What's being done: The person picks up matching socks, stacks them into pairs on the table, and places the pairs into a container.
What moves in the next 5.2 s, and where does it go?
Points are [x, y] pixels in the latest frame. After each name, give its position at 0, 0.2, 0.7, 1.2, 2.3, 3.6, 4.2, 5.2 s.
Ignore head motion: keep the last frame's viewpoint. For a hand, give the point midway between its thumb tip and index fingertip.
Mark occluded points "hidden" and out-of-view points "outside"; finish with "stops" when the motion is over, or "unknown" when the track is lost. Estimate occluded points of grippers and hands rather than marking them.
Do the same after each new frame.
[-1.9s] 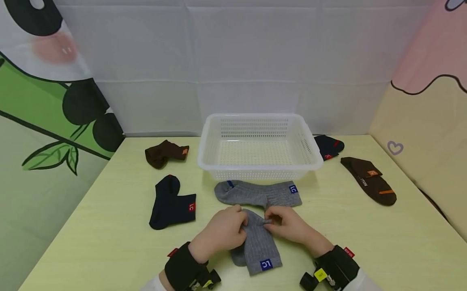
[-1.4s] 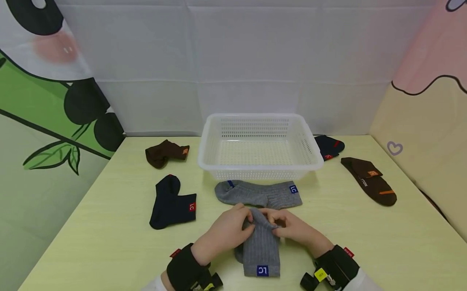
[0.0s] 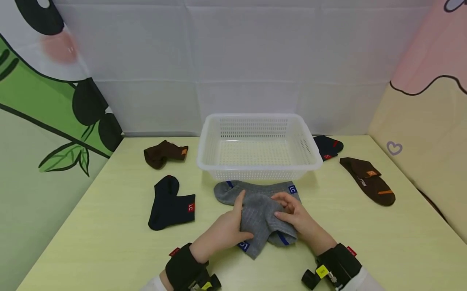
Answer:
gray sock with blue logo: [263, 221] [263, 219] [262, 223] [258, 232] [263, 241] [254, 240] [246, 241] [246, 246]
left hand: [243, 212] [240, 215] [232, 213] [222, 225] [219, 239] [248, 232] [250, 235] [250, 238]
right hand: [266, 205] [268, 209] [273, 213] [282, 232] [290, 235] [261, 237] [248, 238] [249, 240]

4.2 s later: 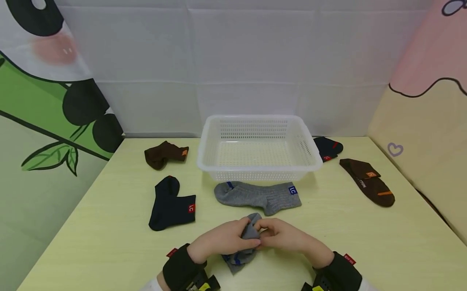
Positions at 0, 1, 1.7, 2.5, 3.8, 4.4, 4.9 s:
gray sock with blue logo: [247, 242] [247, 246] [258, 219] [259, 230] [260, 237] stops
left hand: [250, 235] [250, 238] [238, 206] [230, 220] [217, 223] [220, 250] [222, 253]
right hand: [249, 239] [250, 240] [260, 207] [259, 216] [281, 232] [288, 236] [286, 246]

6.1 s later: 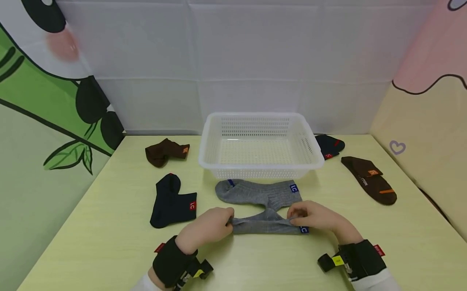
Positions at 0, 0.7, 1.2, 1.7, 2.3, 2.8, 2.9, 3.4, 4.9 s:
left hand: [223, 224] [222, 226] [218, 214] [220, 207] [215, 215] [213, 214] [213, 215] [211, 213] [218, 222]
right hand: [283, 220] [289, 220] [290, 206] [291, 202] [288, 219] [289, 221] [289, 221] [291, 221] [297, 221]

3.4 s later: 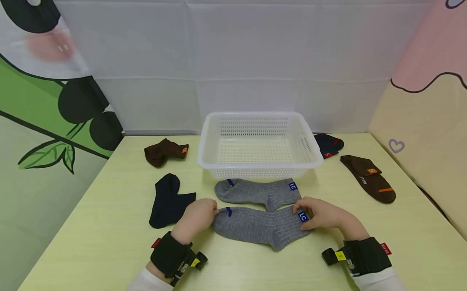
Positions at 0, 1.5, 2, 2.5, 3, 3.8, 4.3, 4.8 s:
gray sock with blue logo: [263, 226] [264, 227] [267, 219] [263, 207] [260, 196] stops
left hand: [210, 213] [217, 221] [218, 209] [214, 192] [210, 186] [213, 179] [209, 179] [208, 179]
right hand: [290, 220] [296, 221] [293, 212] [291, 198] [290, 187] stops

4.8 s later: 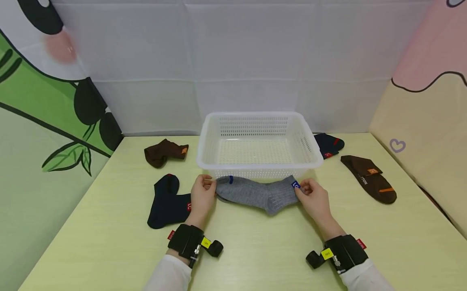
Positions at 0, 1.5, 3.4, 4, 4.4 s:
gray sock with blue logo: [258, 195] [262, 197] [264, 183] [259, 136] [257, 148]
gray sock with blue logo: hidden [262, 199] [264, 184] [259, 137] [256, 150]
left hand: [208, 179] [217, 182] [205, 159] [210, 130] [215, 138]
right hand: [291, 188] [281, 187] unknown

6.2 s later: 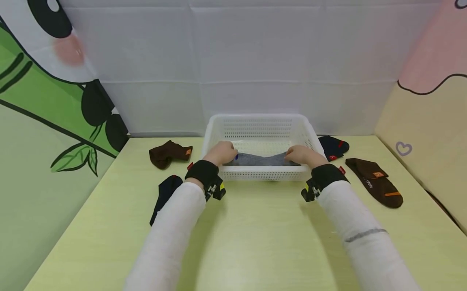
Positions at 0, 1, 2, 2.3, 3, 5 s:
left hand: [228, 153] [209, 144] [200, 175] [201, 178] [207, 182] [209, 182]
right hand: [278, 156] [305, 151] [323, 170] [320, 172] [312, 178] [311, 168]

